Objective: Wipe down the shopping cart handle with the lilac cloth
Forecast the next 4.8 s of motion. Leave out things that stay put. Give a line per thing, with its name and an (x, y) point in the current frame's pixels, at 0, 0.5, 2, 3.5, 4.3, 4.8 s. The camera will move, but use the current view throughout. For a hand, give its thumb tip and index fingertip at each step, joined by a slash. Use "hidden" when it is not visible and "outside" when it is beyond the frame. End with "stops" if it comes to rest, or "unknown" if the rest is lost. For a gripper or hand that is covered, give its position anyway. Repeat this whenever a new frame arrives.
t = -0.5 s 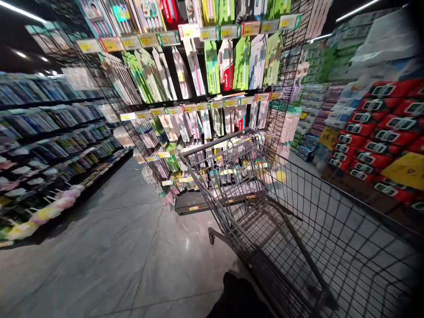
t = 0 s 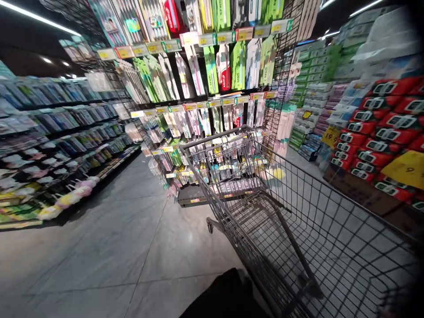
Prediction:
black wire shopping cart: hidden (306, 246) (251, 273) (224, 274) (232, 276) (251, 257)

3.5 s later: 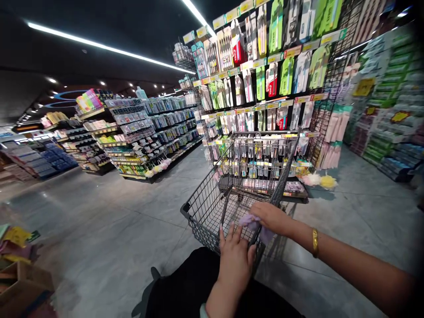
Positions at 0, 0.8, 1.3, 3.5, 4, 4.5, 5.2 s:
black wire shopping cart: (244, 193) (248, 194) (261, 190) (252, 184) (255, 183) (260, 181) (262, 178)
lilac cloth: (257, 226) (256, 227) (264, 225) (227, 200) (243, 196) (252, 186) (247, 196)
left hand: (254, 245)/(251, 241) (245, 258)/(242, 261) (248, 253)/(246, 255) (218, 191)/(216, 196) (222, 195)/(222, 193) (226, 190)/(223, 201) unknown
right hand: (254, 217)/(251, 217) (255, 220)/(253, 220) (263, 219)/(262, 219) (228, 198)/(224, 194) (241, 192)/(237, 189) (250, 186)/(247, 186) (253, 191)/(249, 194)

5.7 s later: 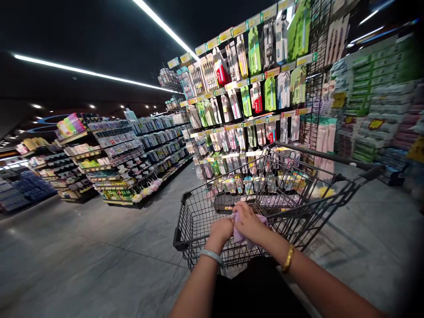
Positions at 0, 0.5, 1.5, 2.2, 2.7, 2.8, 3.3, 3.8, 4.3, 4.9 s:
black wire shopping cart: (260, 203) (259, 203) (257, 211) (258, 211) (260, 207) (260, 209) (257, 209) (256, 210) (254, 207) (250, 207)
lilac cloth: (242, 228) (236, 225) (261, 228) (251, 227) (256, 223) (252, 227) (262, 221) (275, 217) (279, 213) (274, 214)
left hand: (233, 222)/(232, 227) (235, 226)/(234, 224) (233, 226)/(229, 238) (229, 225)/(228, 232) (226, 222)/(226, 229) (226, 222)/(224, 229) (251, 213)/(248, 219) (252, 215)/(248, 223) (241, 213)/(238, 222) (261, 213)/(258, 205)
right hand: (239, 221)/(234, 213) (231, 236)/(226, 218) (258, 229)/(251, 221) (257, 229)/(247, 219) (262, 227)/(251, 217) (257, 231)/(245, 221) (267, 227)/(257, 216) (285, 223)/(272, 212) (288, 218)/(276, 209) (282, 220)/(273, 212)

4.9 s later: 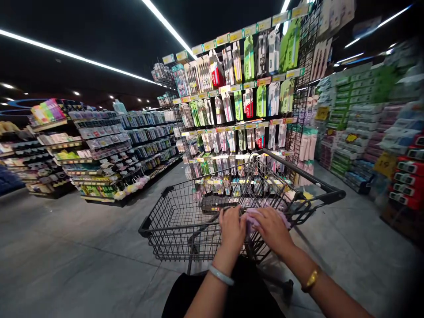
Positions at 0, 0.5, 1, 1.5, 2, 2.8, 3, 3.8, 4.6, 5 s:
black wire shopping cart: (233, 210) (236, 210) (234, 210) (233, 211) (230, 213) (227, 214) (225, 213) (228, 211) stops
lilac cloth: (255, 218) (271, 238) (246, 218) (253, 215) (264, 216) (273, 220) (278, 209) (271, 241) (255, 232) (255, 220)
left hand: (242, 216)/(241, 209) (256, 228)/(250, 217) (252, 236)/(247, 222) (252, 235)/(246, 221) (252, 237)/(245, 222) (272, 228)/(264, 223) (270, 230)/(262, 225) (257, 232)/(260, 225) (236, 233)/(233, 218) (234, 233)/(232, 218)
right hand: (262, 224)/(254, 216) (266, 214)/(266, 217) (240, 220)/(237, 208) (250, 220)/(246, 216) (265, 220)/(257, 217) (274, 221)/(272, 219) (277, 218)/(273, 215) (271, 255)/(267, 256) (261, 243)/(254, 246) (258, 232)/(249, 234)

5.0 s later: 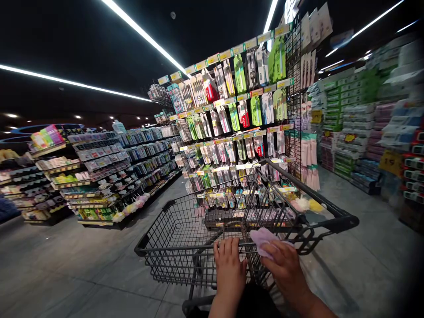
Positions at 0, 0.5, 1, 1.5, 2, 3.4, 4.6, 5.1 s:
black wire shopping cart: (235, 228) (236, 228) (242, 237) (257, 237) (274, 233) (303, 238) (295, 234) (293, 234)
lilac cloth: (265, 240) (271, 239) (277, 244) (279, 243) (288, 242) hidden (255, 249) (242, 280)
left hand: (243, 257)/(239, 238) (252, 259)/(245, 240) (266, 266)/(259, 237) (232, 244)/(232, 254) (231, 243)/(232, 238) (228, 248)/(224, 258) (227, 249)/(222, 259) (226, 249)/(224, 250)
right hand: (271, 256)/(261, 258) (281, 257)/(269, 257) (277, 243)/(269, 233) (276, 242)/(269, 234) (298, 249)/(286, 237) (238, 255)/(234, 250) (256, 270)/(249, 270) (245, 293)/(241, 300)

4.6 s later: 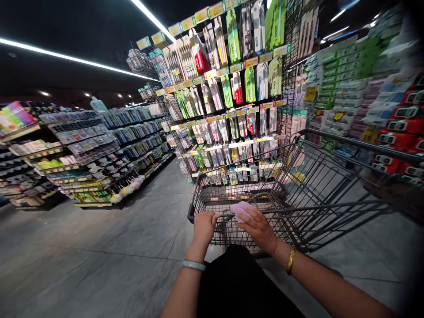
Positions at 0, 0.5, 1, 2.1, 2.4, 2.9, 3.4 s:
lilac cloth: (242, 211) (231, 235) (231, 232) (235, 236) (244, 225) (253, 224) (262, 225)
right hand: (242, 225)/(236, 226) (233, 243)/(230, 248) (248, 227)/(239, 223) (250, 208)/(260, 209) stops

